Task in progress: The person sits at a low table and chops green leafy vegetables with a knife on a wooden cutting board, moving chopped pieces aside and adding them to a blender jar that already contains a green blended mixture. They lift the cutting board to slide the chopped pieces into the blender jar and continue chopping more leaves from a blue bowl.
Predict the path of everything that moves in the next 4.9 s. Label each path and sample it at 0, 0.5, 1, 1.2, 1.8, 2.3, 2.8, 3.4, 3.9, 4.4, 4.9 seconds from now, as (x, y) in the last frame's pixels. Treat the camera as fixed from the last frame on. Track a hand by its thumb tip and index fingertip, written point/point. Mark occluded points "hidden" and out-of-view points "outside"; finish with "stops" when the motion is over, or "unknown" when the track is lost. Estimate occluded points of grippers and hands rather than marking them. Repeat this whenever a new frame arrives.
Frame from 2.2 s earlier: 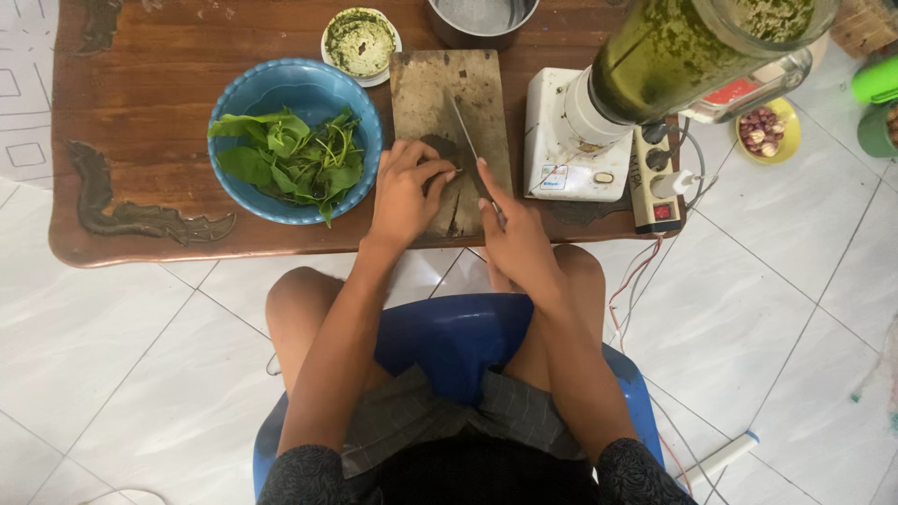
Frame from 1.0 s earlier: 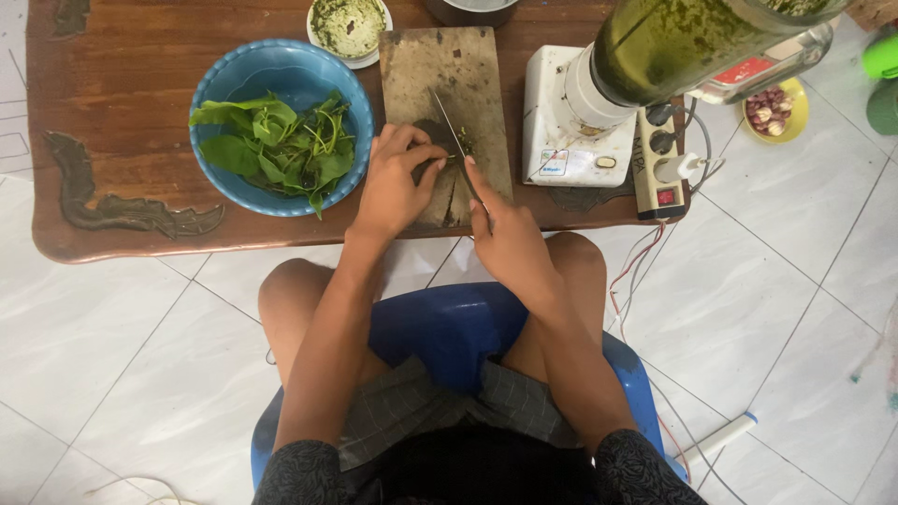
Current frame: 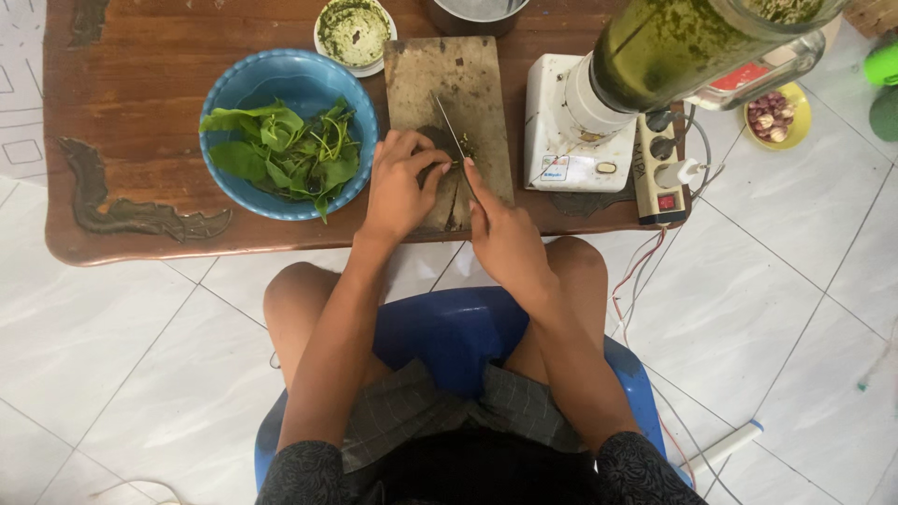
kitchen knife with white handle: (464, 159) (473, 159) (469, 161) (467, 161) (466, 165) (469, 137) (469, 159) (456, 153) (470, 161) (467, 163) (470, 141)
right hand: (469, 206)/(467, 158) (475, 205)/(478, 156) (474, 205)/(472, 156) (474, 210)/(471, 163) (473, 212)/(470, 162) (473, 183)/(475, 133) (476, 207)/(473, 159) (463, 197)/(460, 148) (476, 208)/(476, 160) (472, 210)/(472, 161) (475, 193)/(479, 143)

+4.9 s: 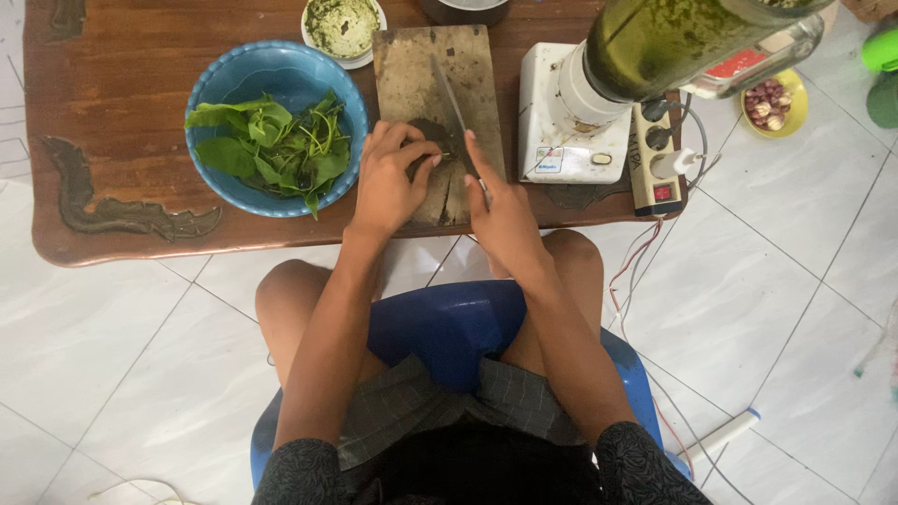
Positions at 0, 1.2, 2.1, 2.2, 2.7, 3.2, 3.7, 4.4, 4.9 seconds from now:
kitchen knife with white handle: (463, 132) (466, 147) (453, 149) (452, 143) (456, 157) (458, 158) (465, 145) (456, 155) (462, 145)
right hand: (469, 185)/(472, 134) (471, 198)/(472, 148) (461, 198)/(457, 147) (457, 187)/(455, 136) (463, 203)/(461, 154) (463, 205)/(462, 157) (470, 194)/(472, 145) (462, 206)/(460, 156) (469, 195)/(472, 146)

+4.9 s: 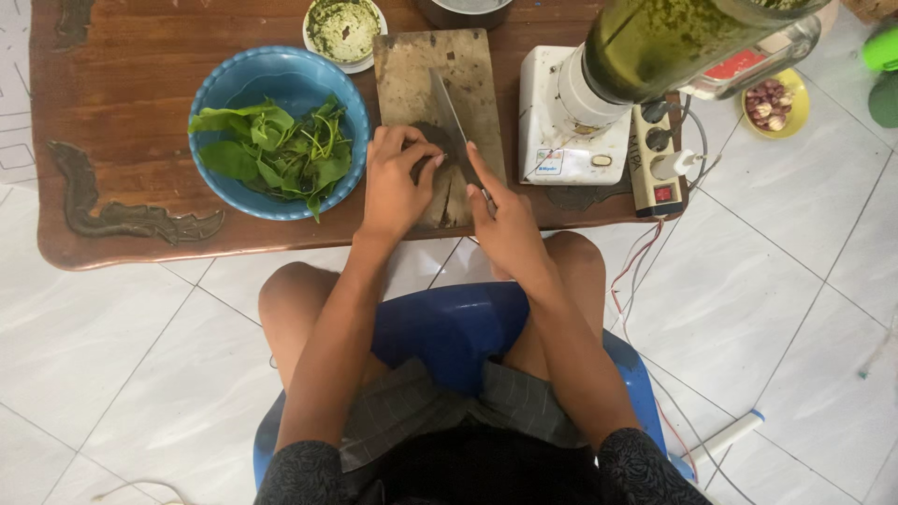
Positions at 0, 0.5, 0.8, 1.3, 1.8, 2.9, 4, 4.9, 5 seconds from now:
chopped green stems: (449, 153) (459, 140) (459, 139) (450, 149) (460, 136) (455, 146) stops
right hand: (470, 191)/(471, 142) (463, 198)/(462, 149) (460, 197)/(458, 146) (458, 183)/(458, 131) (467, 199)/(466, 147) (473, 192)/(477, 141) (468, 195)/(470, 143) (456, 200)/(454, 151) (455, 194)/(452, 145)

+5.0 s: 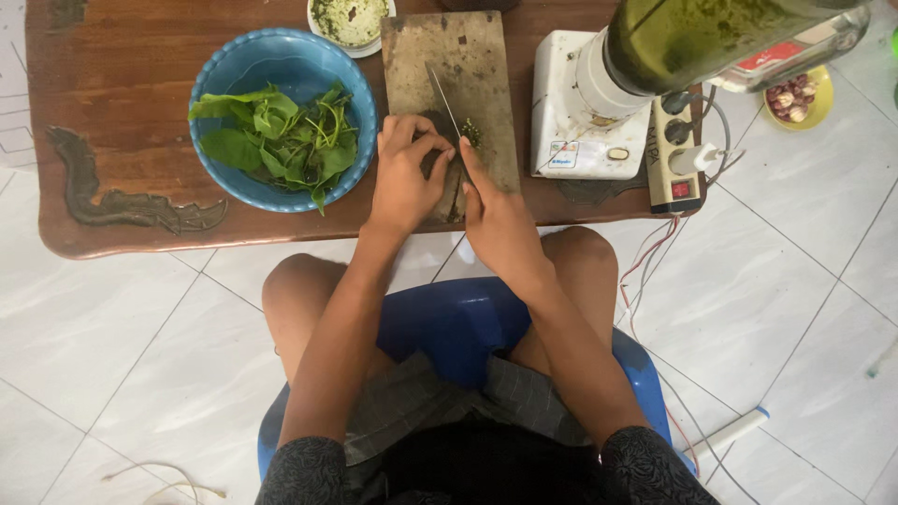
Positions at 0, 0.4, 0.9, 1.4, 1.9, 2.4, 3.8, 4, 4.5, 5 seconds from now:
kitchen knife with white handle: (459, 137) (481, 137) (468, 140) (462, 139) (459, 130) (492, 132) (503, 125) (508, 128) (525, 123) (515, 155)
left hand: (447, 157)/(446, 150) (454, 155)/(453, 148) (452, 156)/(452, 150) (449, 156)/(448, 149) (448, 157)/(448, 148) (456, 153)/(453, 144) (440, 149)/(428, 154) (464, 178)/(468, 166) (473, 191)/(481, 164) (475, 199)/(479, 170)
right hand: (466, 185)/(464, 134) (483, 180)/(489, 128) (478, 189)/(480, 137) (471, 190)/(473, 137) (462, 174)/(463, 126) (495, 177)/(501, 127) (507, 175)/(515, 124) (511, 174)/(520, 123) (523, 177)/(534, 127) (519, 212)/(525, 158)

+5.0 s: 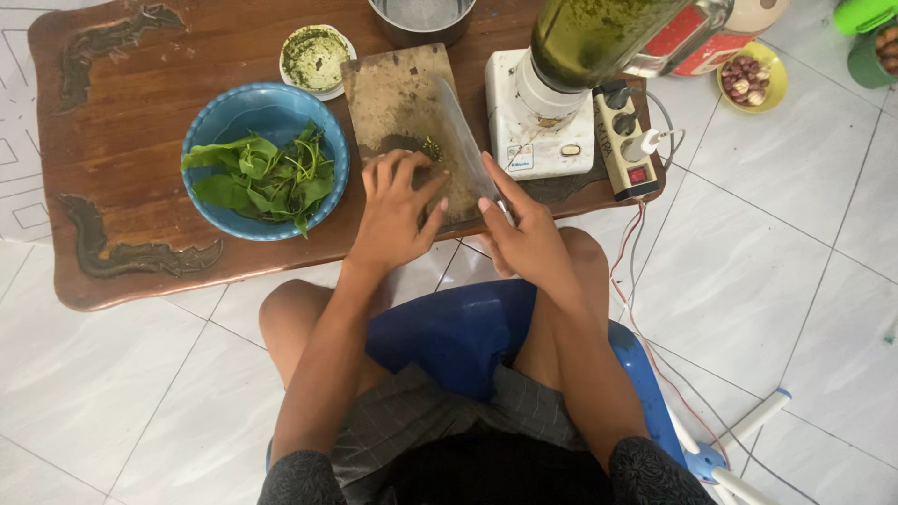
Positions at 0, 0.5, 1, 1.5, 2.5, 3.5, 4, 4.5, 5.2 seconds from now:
kitchen knife with white handle: (471, 157) (492, 206) (486, 224) (476, 214) (480, 223) (470, 211) (474, 213) (497, 221) (394, 179)
left hand: (443, 203)/(444, 176) (443, 197)/(441, 180) (442, 195)/(442, 176) (441, 197)/(440, 177) (439, 197)/(441, 175) (437, 195)/(437, 176) (438, 193)/(439, 176) (425, 180)/(415, 177) (297, 156)/(310, 176)
right hand: (483, 208)/(483, 159) (505, 243)/(505, 200) (505, 258)/(500, 221) (488, 256)/(483, 209) (497, 266)/(490, 220) (483, 257)/(481, 211) (487, 257)/(484, 213) (517, 272)/(518, 223) (408, 231)/(411, 178)

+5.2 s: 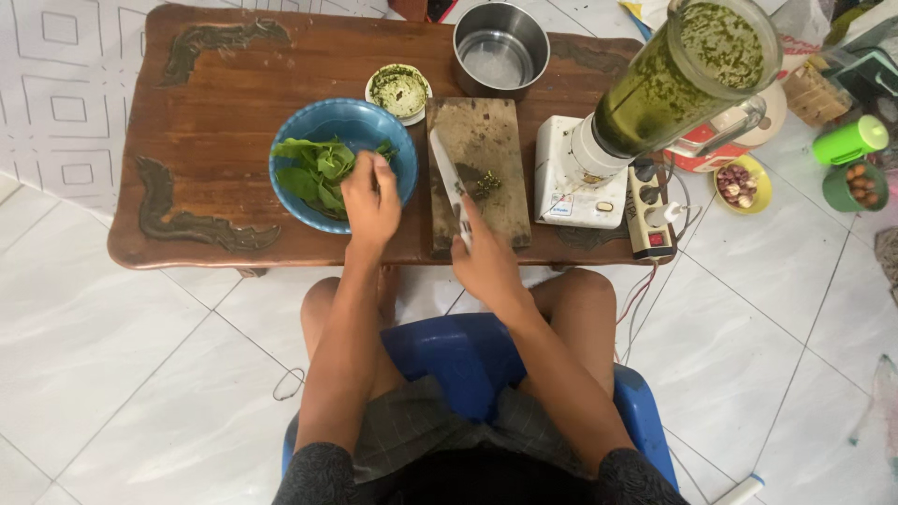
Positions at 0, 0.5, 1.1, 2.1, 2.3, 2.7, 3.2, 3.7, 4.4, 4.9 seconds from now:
kitchen knife with white handle: (453, 192) (424, 166) (396, 132) (461, 184) (459, 184) (455, 183) (359, 140) (343, 169) (354, 163) (354, 163)
left hand: (383, 156)/(386, 175) (389, 151)/(383, 170) (373, 151)/(385, 168) (457, 190)/(449, 199) (455, 190)/(449, 200) (450, 188)/(442, 202) (359, 154)/(361, 165) (340, 172)/(334, 182) (446, 189)/(428, 170) (431, 185)/(422, 178)
right hand: (457, 240)/(468, 194) (431, 211)/(438, 179) (404, 213)/(412, 184) (477, 206)/(480, 163) (469, 208)/(470, 168) (484, 209)/(477, 179) (489, 204)/(502, 210) (501, 195)/(510, 176) (505, 194)/(528, 166) (513, 190)/(528, 173)

